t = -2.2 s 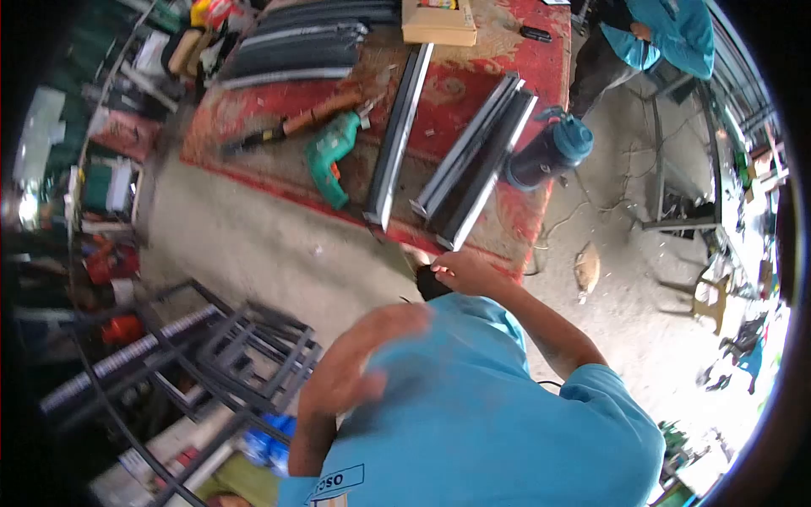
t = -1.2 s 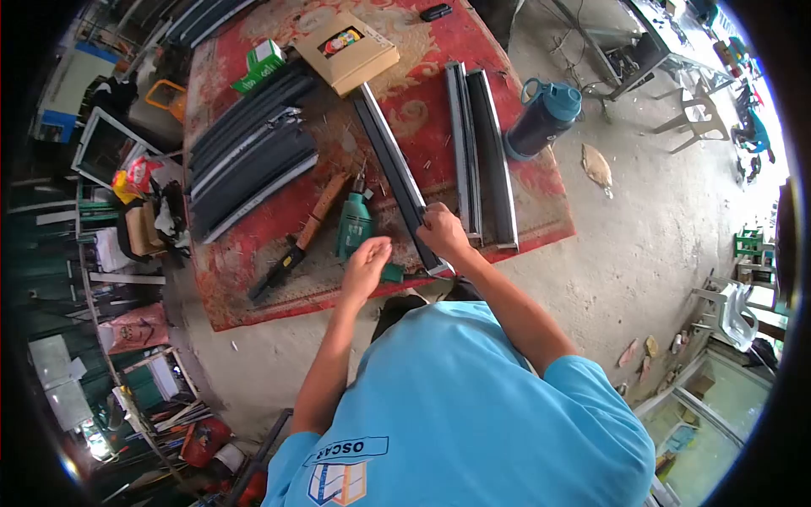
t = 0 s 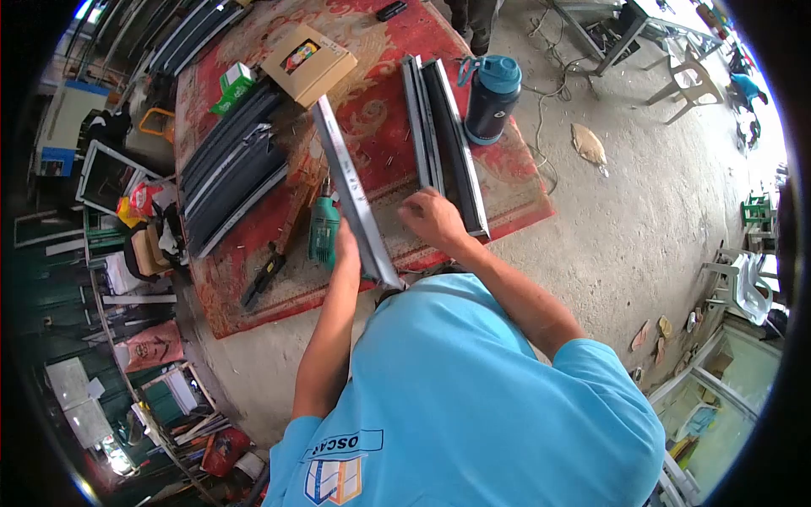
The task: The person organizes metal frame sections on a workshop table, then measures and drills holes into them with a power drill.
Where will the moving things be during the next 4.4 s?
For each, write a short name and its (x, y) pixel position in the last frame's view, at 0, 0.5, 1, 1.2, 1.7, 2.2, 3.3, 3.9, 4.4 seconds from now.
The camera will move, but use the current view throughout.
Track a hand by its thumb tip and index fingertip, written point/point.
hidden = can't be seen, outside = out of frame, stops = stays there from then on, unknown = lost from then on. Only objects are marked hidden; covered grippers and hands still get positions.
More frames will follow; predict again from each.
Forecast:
dark metal frame section with white strip: (352, 193) (336, 216) (325, 228) (319, 235) (315, 243) (324, 236) (287, 214) (198, 259) (165, 187)
dark metal frame section with white strip: (457, 146) (451, 144) (455, 147) (452, 144) (452, 128) (448, 124) (443, 131) stops
left hand: (337, 211)/(355, 207) (323, 257)/(334, 260) (315, 281)/(322, 285) (311, 289)/(318, 292) (310, 301)/(313, 299) (316, 298)/(318, 294) (326, 316)/(311, 299) (263, 309)/(254, 292) (259, 269)/(239, 233)
right hand: (397, 219)/(400, 207) (467, 190)/(476, 188) (467, 181)/(451, 190) (460, 185)/(452, 184) (455, 208)/(475, 175) (451, 203)/(470, 172) (396, 237)/(389, 222) (272, 270)/(276, 269) (242, 249)/(252, 236)

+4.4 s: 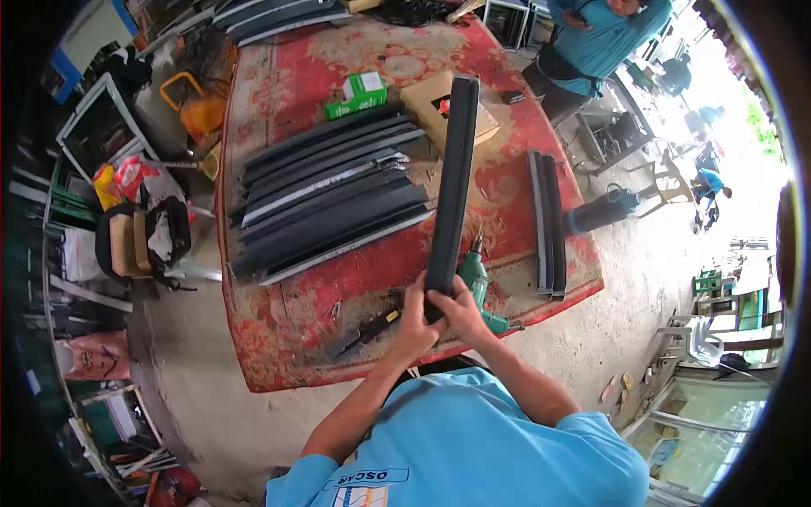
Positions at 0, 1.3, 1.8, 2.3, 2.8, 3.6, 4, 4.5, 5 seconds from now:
dark metal frame section with white strip: (452, 190) (233, 322) (269, 198) (467, 146) (448, 156) stops
cardboard box with colorful label: (437, 112) (435, 81) (402, 41) stops
dark metal frame section with white strip: (347, 246) (347, 246) (347, 246) (347, 246) (355, 243) (461, 177) (522, 212) (525, 211) (535, 207)
dark metal frame section: hidden hidden hidden (339, 227) (339, 227) (339, 227) (339, 227) (338, 229) (378, 212)
left hand: (448, 317)/(425, 274) (228, 329)/(225, 329) (300, 250)/(269, 240) (425, 223)/(414, 204) (307, 266)/(302, 258) (423, 267)/(422, 253) (356, 244)/(348, 227) (314, 236)/(308, 233) (347, 231)/(350, 235)
right hand: (431, 292)/(433, 279) (436, 95)/(447, 98) (412, 162)/(410, 157) (460, 180)/(478, 162) (448, 179)/(457, 174) (422, 238)/(435, 221) (526, 222)/(530, 213) (528, 226)/(537, 209) (421, 261)/(412, 247)

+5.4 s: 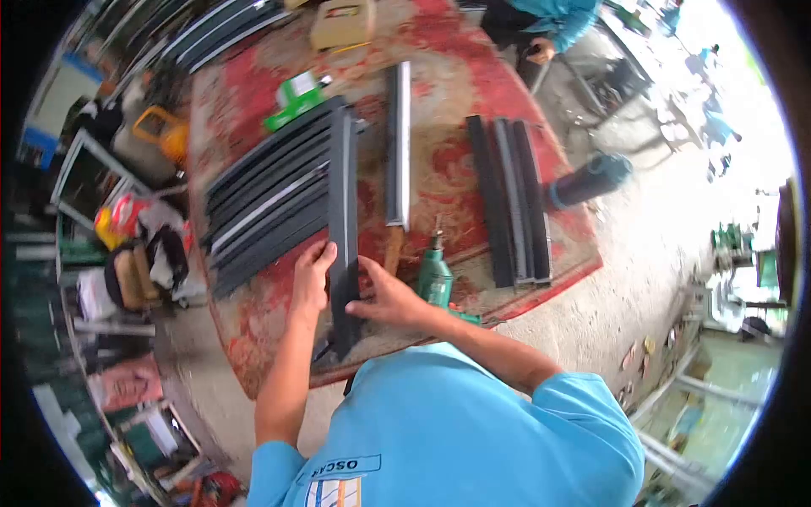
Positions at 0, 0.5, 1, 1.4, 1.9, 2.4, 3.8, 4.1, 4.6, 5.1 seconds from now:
dark metal frame section: (343, 228) (461, 194) (473, 196) (483, 190) stops
dark metal frame section with white strip: hidden hidden (279, 223) (279, 223) (248, 220) (266, 244) (451, 184) (444, 179) stops
dark metal frame section with white strip: (269, 257) (269, 257) (269, 257) (269, 257) (269, 257) (269, 257) (269, 257) (281, 242) (224, 256) (251, 261)
left hand: (338, 245)/(346, 243) (426, 255)/(431, 252) (366, 282)/(369, 278) (283, 254)/(267, 236) (231, 241)/(225, 236) (261, 262)/(273, 263) (287, 240)/(282, 231) (268, 237)/(267, 232) (224, 228)/(235, 256) (238, 222)/(262, 229)
right hand: (351, 307)/(361, 257) (474, 242)/(483, 221) (485, 231)/(492, 217) (490, 222)/(505, 203) (446, 226)/(446, 210) (359, 281)/(353, 264) (468, 225)/(475, 219) (478, 212)/(484, 202) (345, 299)/(339, 286) (335, 332)/(330, 296)

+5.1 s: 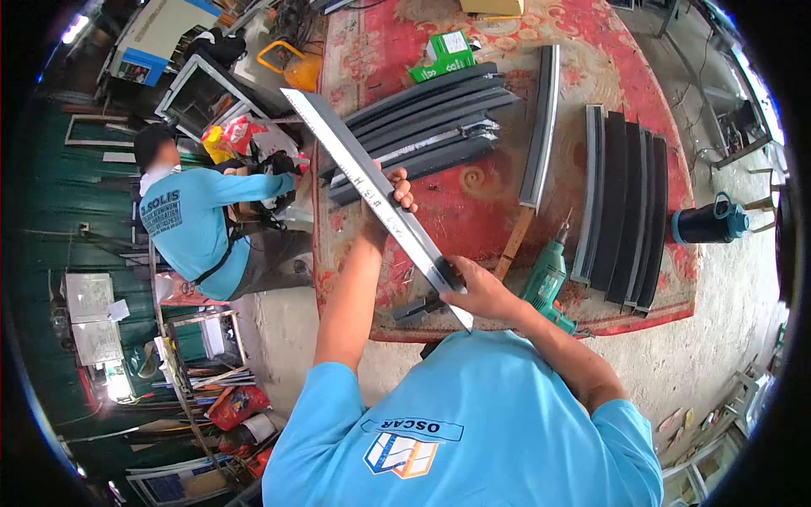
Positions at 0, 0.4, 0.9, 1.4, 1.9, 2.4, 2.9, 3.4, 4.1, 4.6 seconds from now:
dark metal frame section with white strip: (378, 203) (410, 187) (575, 129) (558, 113) (542, 100) (552, 97) stops
dark metal frame section with white strip: (424, 165) (424, 165) (424, 165) (424, 165) (424, 165) (424, 165) (424, 165) (424, 192) (530, 210) (557, 196)
left hand: (373, 162)/(400, 175) (401, 155)/(422, 152) (465, 226)/(471, 231) (458, 252)/(464, 259) (445, 228)/(439, 220) (389, 173)/(383, 170) (380, 186)/(376, 175) (368, 197)/(371, 207) (508, 209)/(532, 229) (538, 198)/(554, 217)
right hand: (443, 296)/(449, 259) (446, 283)/(464, 250) (560, 160)/(576, 155) (546, 137)/(570, 134) (533, 128)/(551, 122) (490, 184)/(488, 170) (492, 254)/(496, 234) (496, 257)/(502, 234) (516, 262)/(532, 238) (530, 270)/(561, 237)

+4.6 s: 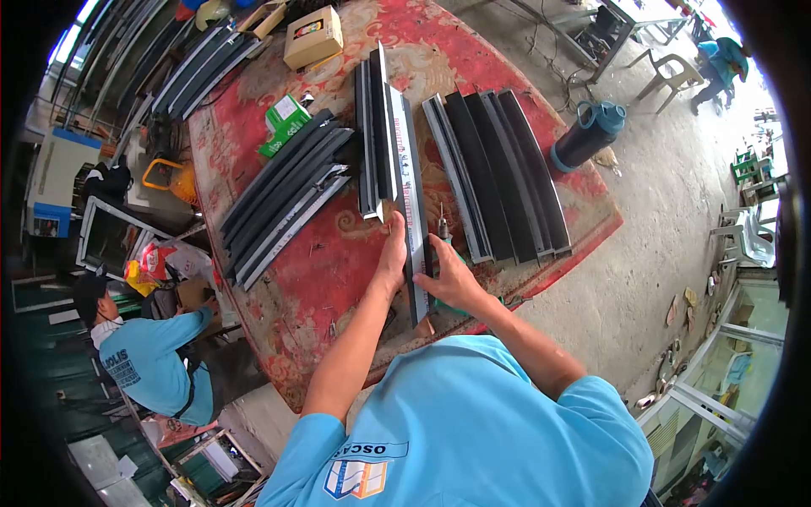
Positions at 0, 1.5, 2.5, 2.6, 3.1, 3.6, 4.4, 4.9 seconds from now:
dark metal frame section with white strip: (409, 203) (468, 160) (471, 169) stops
dark metal frame section with white strip: (285, 218) (279, 221) (302, 298) (298, 305) (319, 318) (313, 253) (356, 224) (445, 163)
left hand: (392, 214)/(422, 221) (291, 241)/(280, 234) (289, 286)/(318, 299) (280, 305)/(316, 305) (314, 315)/(341, 316) (300, 239)/(306, 230) (346, 220)/(344, 213) (379, 230)/(388, 227)
right hand: (416, 278)/(433, 235) (464, 210)/(468, 190) (401, 259)/(400, 252) (402, 264)/(400, 256) (350, 267)/(348, 252) (348, 309)/(346, 266) (382, 290)/(386, 248) (462, 220)/(472, 190)

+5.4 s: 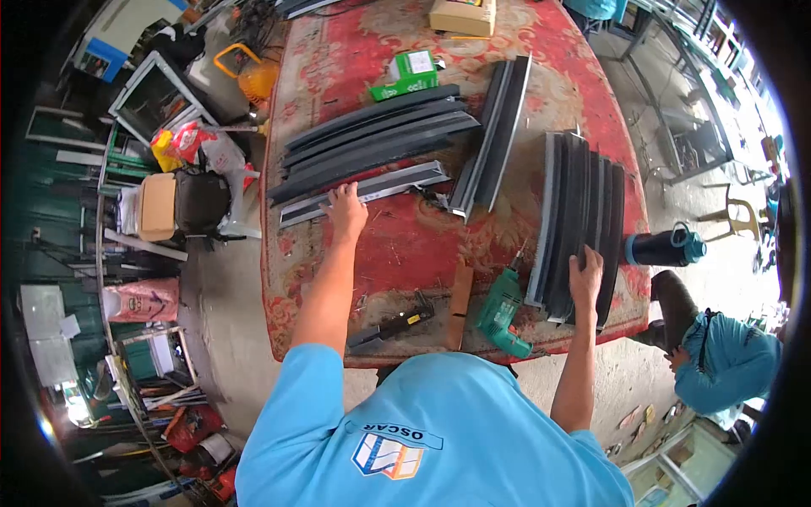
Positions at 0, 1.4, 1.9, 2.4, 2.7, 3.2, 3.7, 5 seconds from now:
dark metal frame section with white strip: (365, 191) (299, 278) (507, 218) (596, 238) (592, 235) stops
bundle of dark metal frame sections: (371, 137) (371, 137) (371, 137) (371, 137) (371, 137) (371, 137) (371, 137) (323, 172)
left hand: (360, 199)/(353, 180) (288, 293)/(290, 294) (488, 215)/(488, 218) (605, 225)/(603, 223) (596, 230)/(590, 229) (400, 196)/(386, 180) (347, 120)/(332, 105) (299, 174)/(290, 170)
right hand: (575, 257)/(587, 246) (624, 273)/(624, 260) (545, 419)/(542, 428) (537, 391)/(536, 387) (533, 392)/(535, 387) (496, 359)/(491, 356) (369, 158)/(375, 169) (321, 171)/(325, 178)

